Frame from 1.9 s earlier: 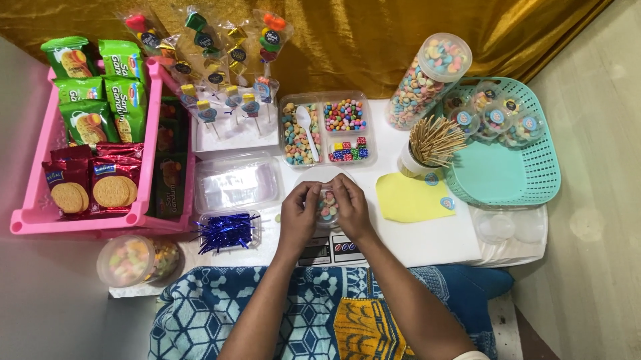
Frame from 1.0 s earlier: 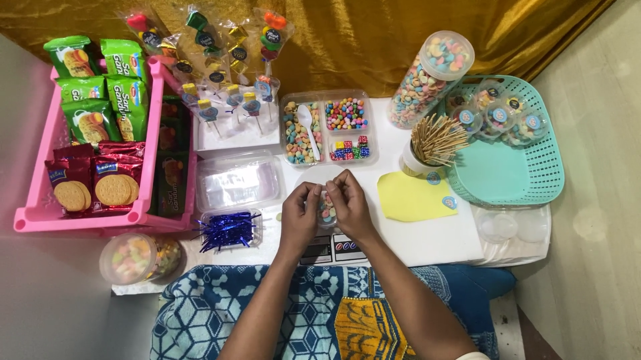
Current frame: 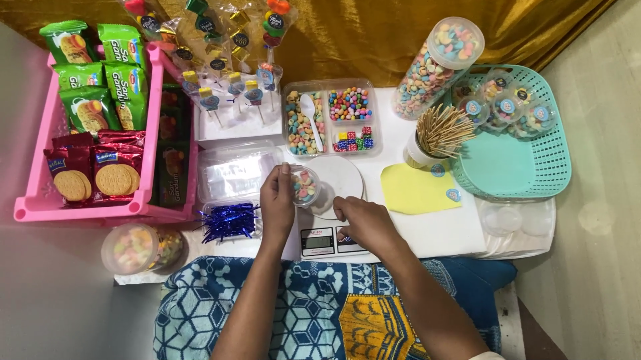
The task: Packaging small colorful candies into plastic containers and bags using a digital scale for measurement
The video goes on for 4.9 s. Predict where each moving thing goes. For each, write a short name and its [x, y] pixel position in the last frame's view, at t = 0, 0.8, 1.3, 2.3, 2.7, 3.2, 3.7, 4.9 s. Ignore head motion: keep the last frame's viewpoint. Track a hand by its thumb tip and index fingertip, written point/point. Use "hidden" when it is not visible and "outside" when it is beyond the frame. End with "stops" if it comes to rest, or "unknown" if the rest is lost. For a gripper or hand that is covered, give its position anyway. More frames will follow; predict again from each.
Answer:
small clear lidded cup of pastel candies: [306, 187] [299, 186] [304, 186] [332, 183] [332, 183] [332, 183] [333, 185] [328, 184]
left hand: [287, 165]/[303, 179] [281, 164]/[298, 175] [288, 165]/[306, 176] [303, 173]/[301, 167] [278, 170]/[280, 166] [278, 171]/[280, 167] [316, 185]/[315, 177] [314, 183]/[308, 177]
right hand: [342, 235]/[341, 222] [346, 229]/[344, 234] [341, 218]/[348, 214] [364, 171]/[363, 159] [376, 165]/[370, 161] [375, 166]/[369, 163] [349, 183]/[347, 173] [435, 172]/[440, 163]

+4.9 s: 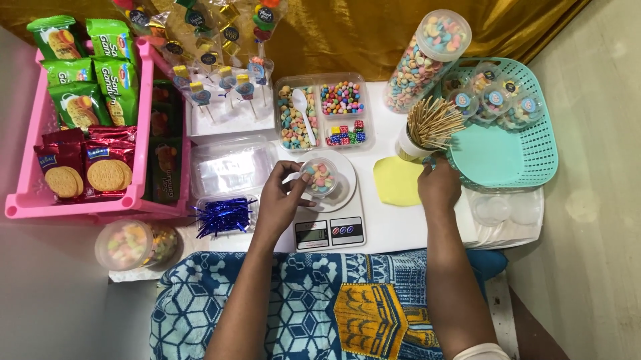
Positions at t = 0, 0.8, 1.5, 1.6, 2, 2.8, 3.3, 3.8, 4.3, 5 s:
round blue sticker: [429, 163] [363, 177] [336, 188] [335, 188] [330, 187] [332, 185] [331, 184] [324, 181] stops
left hand: [307, 176]/[301, 172] [313, 178]/[306, 171] [320, 179]/[315, 175] [321, 179]/[315, 175] [317, 179]/[312, 175] [323, 180]/[318, 175] [323, 180]/[316, 172] [319, 176]/[312, 172] [329, 192]/[317, 171] [320, 178]/[312, 170]
right hand: [427, 166]/[432, 157] [363, 180]/[368, 150] [340, 188]/[343, 179] [343, 186]/[344, 179] [335, 184]/[336, 176] [338, 182]/[337, 167] [333, 181]/[337, 162] [324, 186]/[326, 166] [326, 181]/[332, 166] [329, 181]/[328, 165]

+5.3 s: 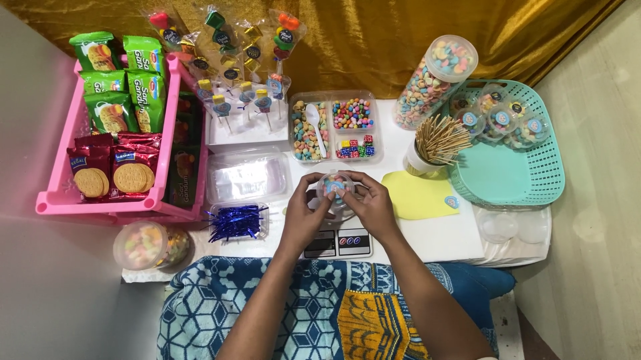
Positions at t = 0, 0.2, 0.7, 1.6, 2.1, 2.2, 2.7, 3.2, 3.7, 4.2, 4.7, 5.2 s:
left hand: [332, 192]/[323, 177] [340, 203]/[329, 180] [326, 187]/[322, 182] [338, 197]/[329, 181] [336, 192]/[324, 186] [329, 188]/[323, 184] [341, 206]/[333, 183] [333, 193]/[325, 185] [338, 198]/[331, 182] [335, 198]/[329, 182] [336, 196]/[325, 188] [343, 208]/[335, 186]
right hand: [339, 192]/[341, 173] [337, 193]/[344, 176] [337, 196]/[338, 177] [342, 189]/[343, 178] [331, 207]/[334, 181] [336, 199]/[335, 181] [338, 192]/[342, 180] [334, 205]/[333, 180] [343, 193]/[339, 179] [342, 192]/[336, 180] [333, 209]/[332, 183] [338, 195]/[339, 183]

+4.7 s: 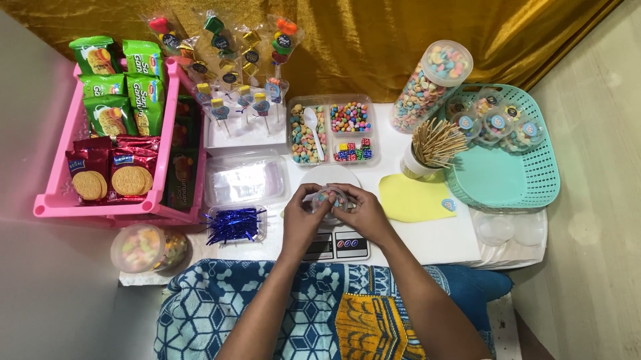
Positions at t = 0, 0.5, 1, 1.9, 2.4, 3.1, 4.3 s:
small clear lidded cup of pastel candies: [330, 200] [336, 202] [334, 200] [335, 203] [335, 200] [350, 190] [535, 150]
round blue sticker: [332, 198] [334, 200] [336, 199] [332, 203] [335, 198] [349, 186] [534, 148]
left hand: [334, 199]/[323, 191] [340, 210]/[332, 189] [330, 198]/[326, 187] [341, 211]/[332, 189] [330, 200]/[329, 187] [323, 190]/[327, 180] [317, 190]/[325, 183]
right hand: [330, 212]/[329, 186] [335, 198]/[336, 186] [337, 198]/[332, 183] [333, 200]/[334, 186] [334, 209]/[333, 183] [339, 209]/[353, 168] [519, 157]/[542, 132]

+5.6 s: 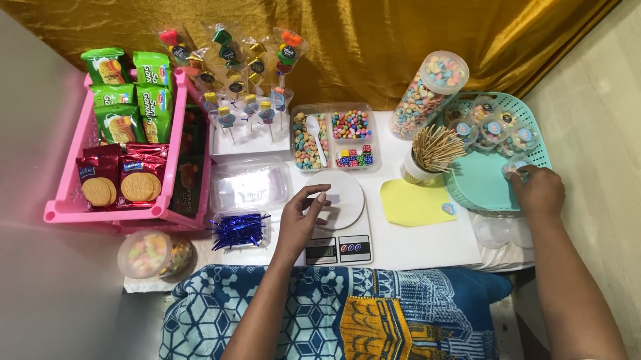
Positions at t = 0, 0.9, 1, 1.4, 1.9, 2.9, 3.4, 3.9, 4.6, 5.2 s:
empty clear plastic cup with hinged lid: [492, 231] [496, 234] [497, 235] [505, 230] [503, 222] [352, 208] [347, 210] [352, 212] [342, 205] [343, 199]
left hand: [324, 195]/[330, 189] [317, 194]/[323, 190] [317, 194]/[323, 191] [319, 195]/[324, 191] [323, 196]/[326, 197] [343, 204]/[342, 215] [338, 201]/[337, 215] [347, 206]/[342, 219] [334, 197]/[329, 210] [331, 197]/[325, 207]
right hand: [510, 172]/[521, 170] [486, 231]/[501, 217] [487, 231]/[504, 218] [502, 224]/[517, 213] [496, 214]/[508, 197] [372, 209]/[371, 190] [364, 207]/[365, 201] [370, 206]/[368, 211] [380, 171]/[375, 171] [316, 155]/[319, 153]

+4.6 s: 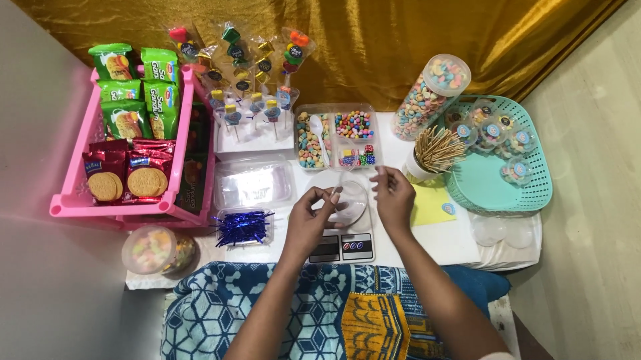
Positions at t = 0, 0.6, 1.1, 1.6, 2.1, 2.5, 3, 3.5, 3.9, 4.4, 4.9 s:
empty clear plastic cup with hinged lid: [349, 201] [347, 198] [353, 200] [353, 201] [353, 200] [351, 199] [351, 200] [350, 200] [348, 198] [339, 196] [331, 189]
white plastic spoon: [319, 137] [312, 134] [323, 131] [371, 117] [369, 125] [371, 123] [365, 124] [368, 132] [368, 130] [353, 129] [350, 130]
left hand: [338, 194]/[332, 207] [335, 194]/[329, 204] [340, 194]/[336, 206] [343, 195]/[337, 207] [342, 195]/[336, 207] [341, 194]/[335, 206] [340, 194]/[334, 206] [339, 195]/[334, 206] [334, 192]/[330, 204] [323, 186]/[320, 200] [315, 185]/[313, 197]
right hand: [382, 170]/[377, 170] [318, 154]/[320, 152] [337, 146]/[331, 142] [377, 129]/[377, 128] [376, 139]/[374, 135] [377, 138]/[377, 133] [374, 135]/[370, 129] [376, 139]/[370, 135] [378, 135]/[372, 131] [366, 141]/[360, 136] [363, 138]/[357, 135]

